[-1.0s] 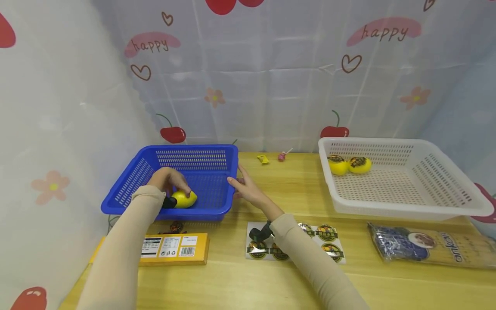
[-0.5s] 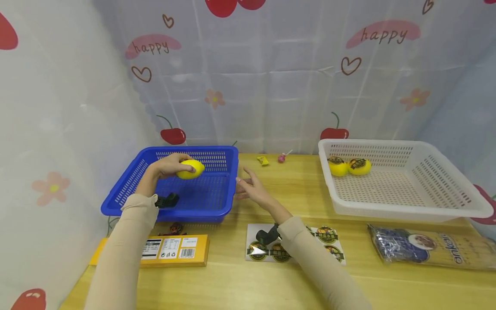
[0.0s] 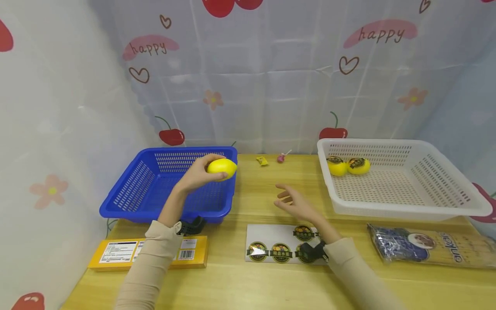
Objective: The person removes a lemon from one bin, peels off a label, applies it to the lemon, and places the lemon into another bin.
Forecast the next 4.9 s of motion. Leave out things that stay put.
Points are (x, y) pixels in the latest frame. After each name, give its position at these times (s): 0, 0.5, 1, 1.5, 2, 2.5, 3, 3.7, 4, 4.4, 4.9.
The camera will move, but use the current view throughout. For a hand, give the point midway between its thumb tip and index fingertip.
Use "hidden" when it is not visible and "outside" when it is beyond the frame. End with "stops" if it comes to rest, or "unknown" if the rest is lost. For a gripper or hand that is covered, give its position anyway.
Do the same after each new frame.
yellow lemon: (222, 169) (273, 187) (287, 198) (286, 195) (282, 190) (281, 191) (281, 191) (281, 191) (281, 190) (281, 190) (282, 181)
round dark fruit label: (304, 232) (304, 232) (303, 233) (302, 233) (302, 234) (299, 232) (285, 224) (276, 209) (274, 205) (273, 201) (280, 179)
white sticker sheet: (294, 244) (294, 244) (294, 245) (293, 245) (292, 246) (290, 244) (279, 237) stops
left hand: (228, 168) (278, 186) (291, 196) (291, 195) (286, 189) (294, 206) (287, 219) (275, 206) (271, 202) (270, 198) (274, 177)
right hand: (277, 194) (304, 222) (311, 234) (311, 235) (311, 236) (309, 232) (303, 222) (297, 184) (283, 180) (278, 183) (290, 166)

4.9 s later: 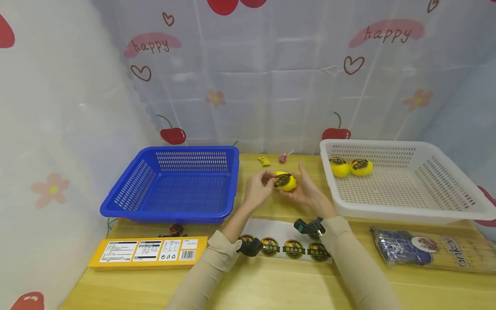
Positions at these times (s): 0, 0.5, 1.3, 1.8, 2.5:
yellow lemon: (285, 182) (285, 181) (279, 176) (281, 178) (302, 167)
round dark fruit label: (283, 180) (284, 181) (279, 175) (281, 177) (304, 166)
right hand: (293, 166) (288, 165) (283, 167) (287, 170) (308, 158)

